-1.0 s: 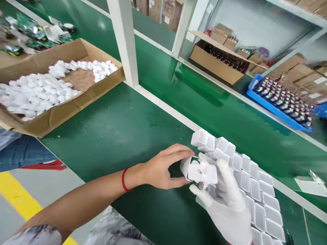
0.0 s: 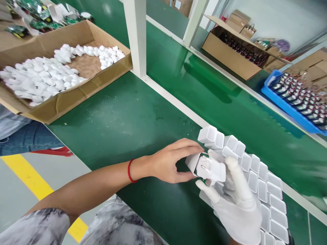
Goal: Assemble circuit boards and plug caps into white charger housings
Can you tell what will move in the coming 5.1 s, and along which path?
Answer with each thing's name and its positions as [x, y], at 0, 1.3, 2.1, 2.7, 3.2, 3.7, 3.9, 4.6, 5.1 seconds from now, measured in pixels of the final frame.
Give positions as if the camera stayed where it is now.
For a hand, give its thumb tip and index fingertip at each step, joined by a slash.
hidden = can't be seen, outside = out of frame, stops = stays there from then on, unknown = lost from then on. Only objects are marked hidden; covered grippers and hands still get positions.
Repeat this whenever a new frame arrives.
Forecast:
white charger housing: [193, 163] [198, 164] [196, 166] [200, 166] [202, 163] [203, 165] [198, 165] [199, 167] [198, 171]
circuit board with wired white plug cap: [209, 169] [206, 180] [209, 173] [192, 163] [190, 165] [191, 168] [186, 169] [184, 171] [181, 176]
left hand: [196, 176]/[205, 153] [193, 177]/[211, 158] [195, 179]/[210, 156] [199, 182]/[206, 150] [193, 191]/[211, 148] [191, 178]/[210, 149] [197, 180]/[209, 145] [192, 175]/[210, 158] [193, 182]/[211, 165]
right hand: [205, 182]/[228, 158] [204, 182]/[230, 173] [201, 179]/[218, 161] [193, 171]/[203, 147] [203, 168]/[203, 148] [210, 167]/[201, 149] [205, 168]/[201, 149] [207, 171]/[201, 149] [197, 172]/[195, 152]

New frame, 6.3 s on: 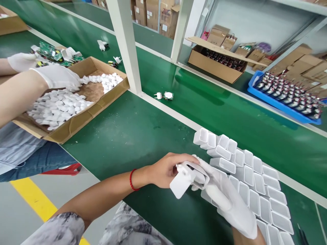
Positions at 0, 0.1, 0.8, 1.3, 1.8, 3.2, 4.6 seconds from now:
white charger housing: [196, 175] [195, 174] [194, 167] [171, 179] [166, 175] [190, 177] [224, 121]
circuit board with wired white plug cap: [183, 180] [187, 185] [189, 159] [163, 173] [156, 167] [188, 157] [223, 111]
left hand: [191, 185]/[201, 165] [190, 184]/[200, 165] [189, 161]/[190, 158] [161, 181]/[164, 160] [142, 176]/[147, 168] [144, 169]/[148, 166] [144, 165]/[146, 167]
right hand: [201, 176]/[190, 154] [194, 173]/[188, 156] [199, 175]/[199, 161] [176, 177]/[172, 168] [171, 176]/[167, 164] [203, 166]/[193, 156] [223, 118]/[227, 121]

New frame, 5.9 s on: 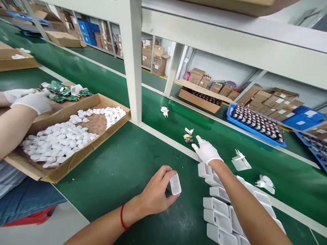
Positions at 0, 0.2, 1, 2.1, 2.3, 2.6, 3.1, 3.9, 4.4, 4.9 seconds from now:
white charger housing: [174, 184] [175, 189] [173, 190] [181, 180] [186, 184] [187, 183] [191, 190] stops
circuit board with wired white plug cap: [189, 136] [190, 137] [195, 164] [226, 195] [223, 194] [216, 195] [214, 195] hidden hidden [203, 193]
left hand: [175, 192]/[177, 174] [174, 198]/[171, 178] [163, 193]/[153, 166] [192, 195]/[187, 174] [190, 195]/[187, 180] [191, 199]/[192, 170] [190, 206]/[198, 177] [190, 206]/[199, 176] [190, 206]/[200, 177] [191, 208]/[199, 177]
right hand: [193, 143]/[196, 136] [187, 140]/[191, 133] [198, 165]/[199, 151] [223, 210]/[226, 166] [224, 203]/[240, 177] [213, 203]/[231, 173] [210, 203]/[223, 177] unknown

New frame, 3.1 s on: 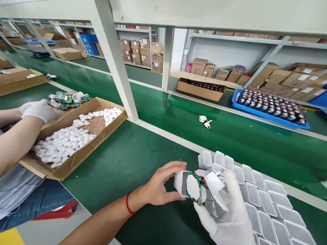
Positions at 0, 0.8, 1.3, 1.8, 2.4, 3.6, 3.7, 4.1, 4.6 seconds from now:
white charger housing: [181, 183] [182, 183] [182, 183] [182, 184] [184, 184] [187, 190] [187, 190] [188, 188] [190, 187]
circuit board with wired white plug cap: [200, 187] hidden hidden [192, 186] [188, 177] [174, 189] [174, 189] [176, 187] [180, 183]
left hand: [182, 200]/[186, 169] [181, 199]/[188, 168] [182, 199]/[188, 169] [183, 202]/[188, 170] [185, 199]/[186, 169] [182, 201]/[187, 183] [182, 200]/[187, 182] [182, 199]/[186, 182] [185, 191]/[189, 183]

